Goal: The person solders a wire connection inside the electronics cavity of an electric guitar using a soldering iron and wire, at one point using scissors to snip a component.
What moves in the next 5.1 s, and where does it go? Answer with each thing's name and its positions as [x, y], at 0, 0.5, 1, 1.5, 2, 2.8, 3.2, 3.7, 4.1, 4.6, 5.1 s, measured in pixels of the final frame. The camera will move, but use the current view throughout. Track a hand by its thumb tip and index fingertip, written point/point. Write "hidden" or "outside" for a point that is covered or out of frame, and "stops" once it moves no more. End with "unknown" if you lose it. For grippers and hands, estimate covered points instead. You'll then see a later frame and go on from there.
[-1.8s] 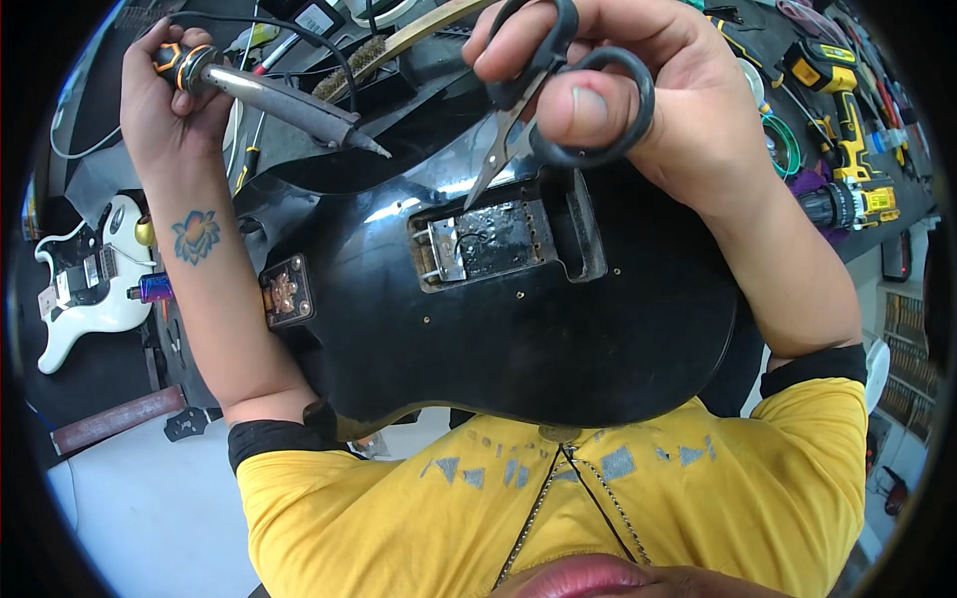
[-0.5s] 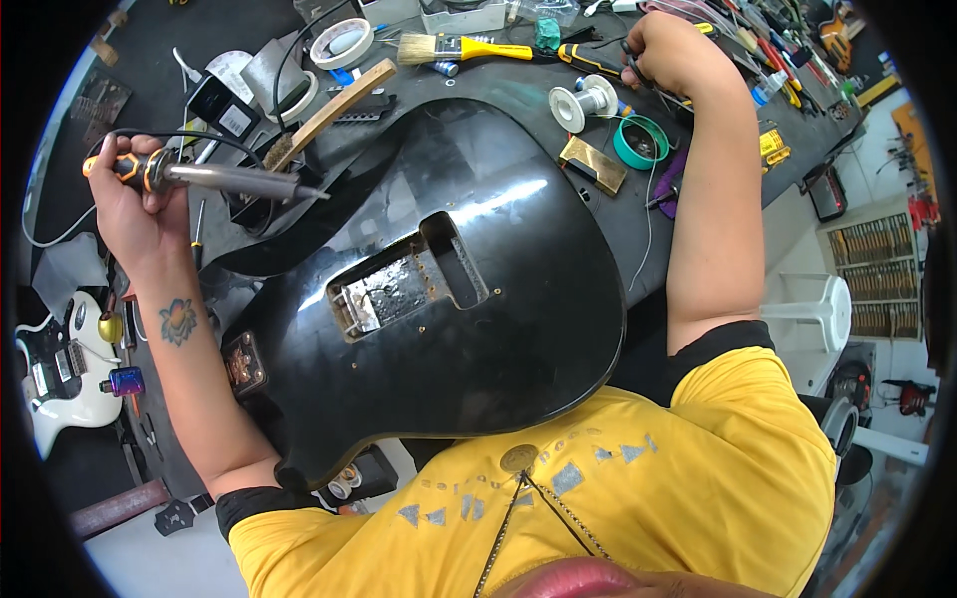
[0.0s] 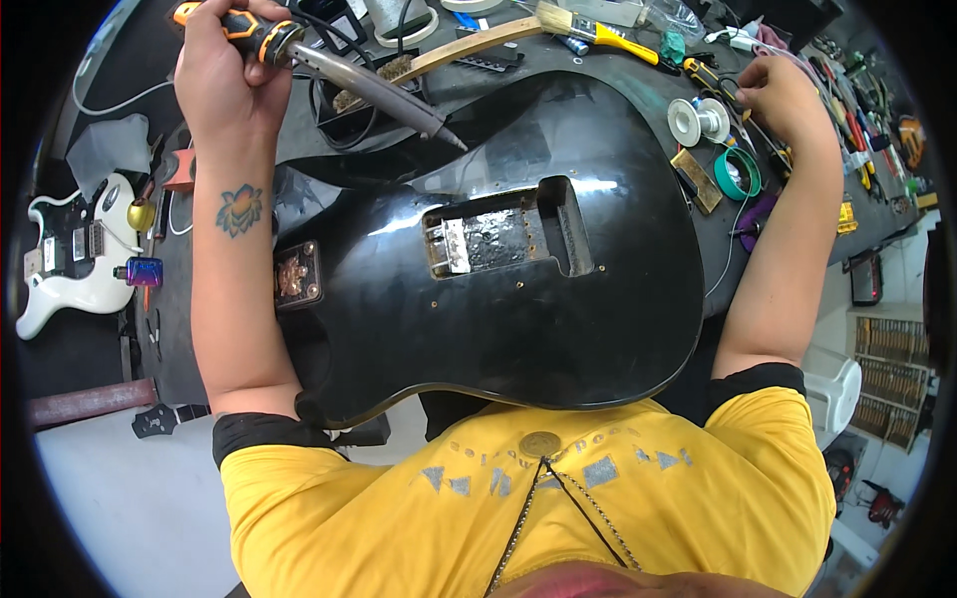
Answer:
soldering iron with orange and black handle: [329, 66] [265, 119] [269, 164] [255, 178] [273, 141] [368, 114] [387, 113] [390, 113] [362, 112] stops
thin black ground wire: hidden [488, 223] [477, 234] hidden hidden [468, 242] [468, 241] [466, 241] [465, 241] [464, 242] hidden
left hand: outside [161, 70]/[179, 71] [177, 100]/[198, 102] [178, 100]/[197, 106] [170, 44]/[200, 42] outside outside outside outside outside outside
right hand: [748, 92]/[746, 85] [519, 219]/[508, 203] [497, 232]/[487, 218] [491, 231]/[483, 208] [493, 225]/[484, 195] stops

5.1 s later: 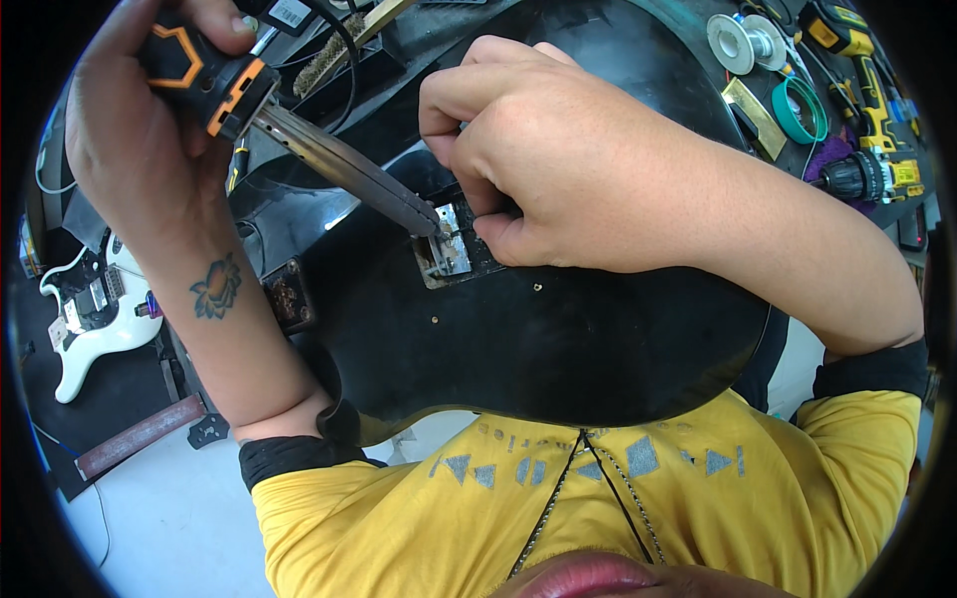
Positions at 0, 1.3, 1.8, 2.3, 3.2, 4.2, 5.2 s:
soldering iron with orange and black handle: [280, 124] [275, 125] [275, 126] [276, 128] [240, 128] [155, 172] [202, 188]
left hand: [138, 11]/outside [129, 35]/outside [123, 32]/outside [120, 35]/outside unknown

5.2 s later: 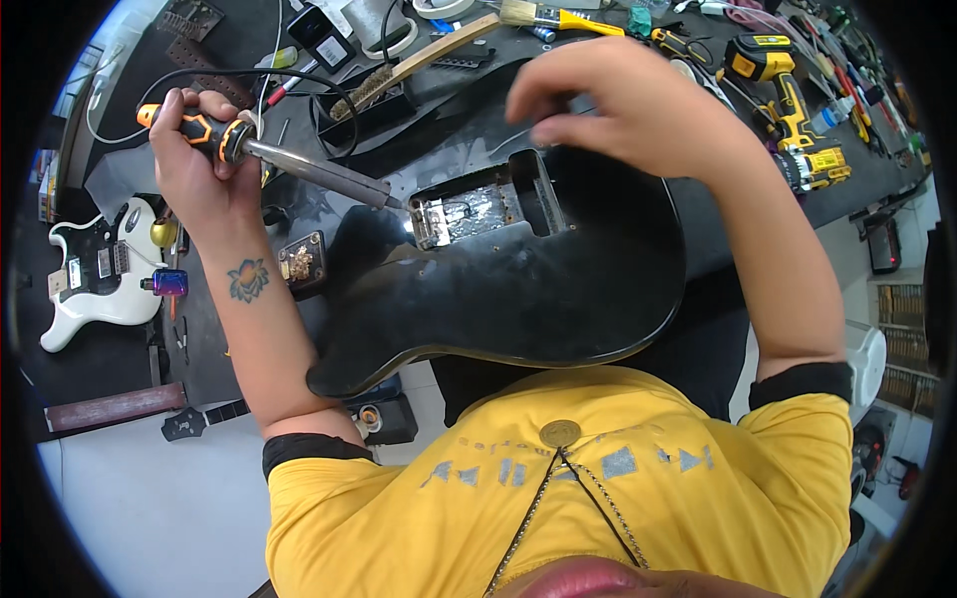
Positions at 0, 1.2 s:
silver solder wire: [516, 136] [619, 121]
right hand: [549, 130]/[536, 114] [487, 194]/[493, 187]

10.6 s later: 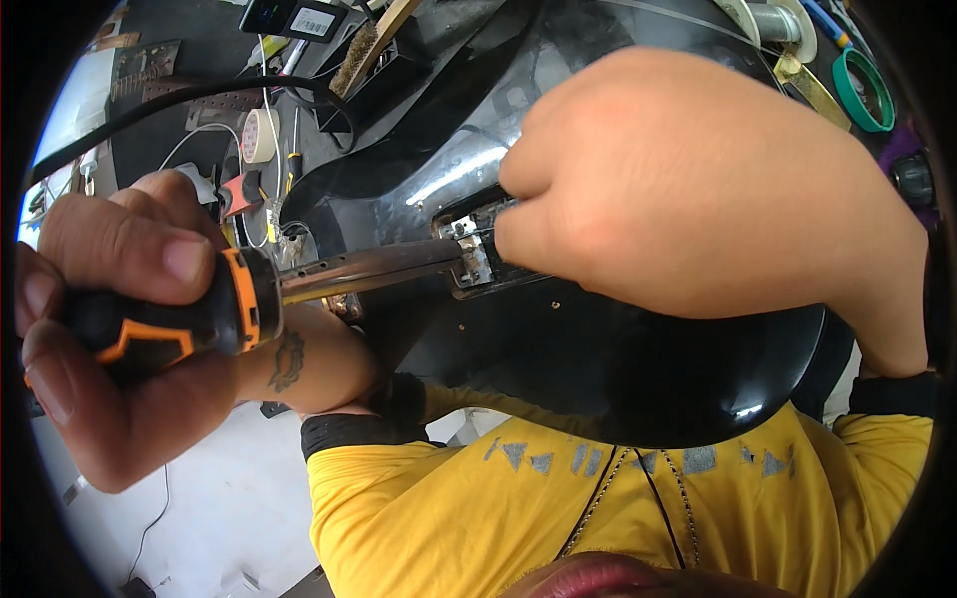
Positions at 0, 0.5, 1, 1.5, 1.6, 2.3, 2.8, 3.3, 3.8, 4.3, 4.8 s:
soldering iron with orange and black handle: [284, 289] [286, 286] [290, 289] [278, 286] [275, 289] [283, 268] [285, 277] [286, 273] [283, 249] [279, 208] [279, 192]
silver solder wire: [680, 16] [689, 16] [671, 21] [653, 27] stops
left hand: [51, 398]/[54, 262] [56, 398]/[39, 252] [55, 396]/[68, 283] [82, 324]/[82, 269] [76, 310]/[74, 250] [48, 313]/[72, 205] [53, 323]/[71, 217] [41, 311]/[71, 210] [66, 224]/[92, 163] [165, 156]/[125, 79] [169, 133]/[141, 58]
right hand: [577, 236]/[566, 217] [550, 214]/[534, 195] [654, 100]/[654, 85] unknown

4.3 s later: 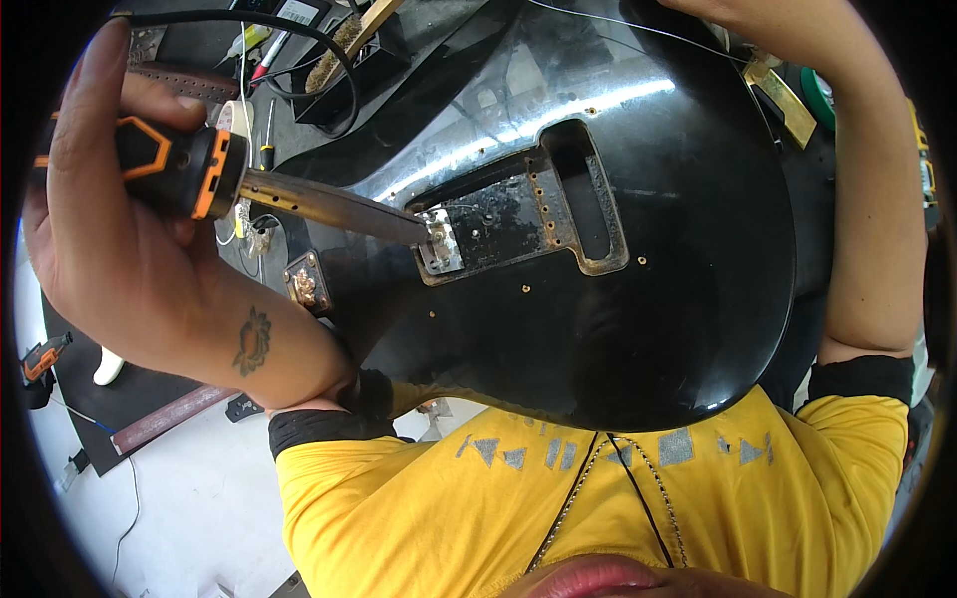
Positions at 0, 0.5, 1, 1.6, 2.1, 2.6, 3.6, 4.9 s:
soldering iron with orange and black handle: [257, 184] [257, 170] [259, 162] [259, 150] [260, 150] [260, 149] [256, 153] [230, 175]
left hand: [151, 123]/[126, 39] [156, 103]/[143, 22] [158, 82]/[148, 14] [186, 111]/outside [185, 113]/outside [186, 109]/outside [187, 91]/[164, 4] [132, 109]/[125, 53]

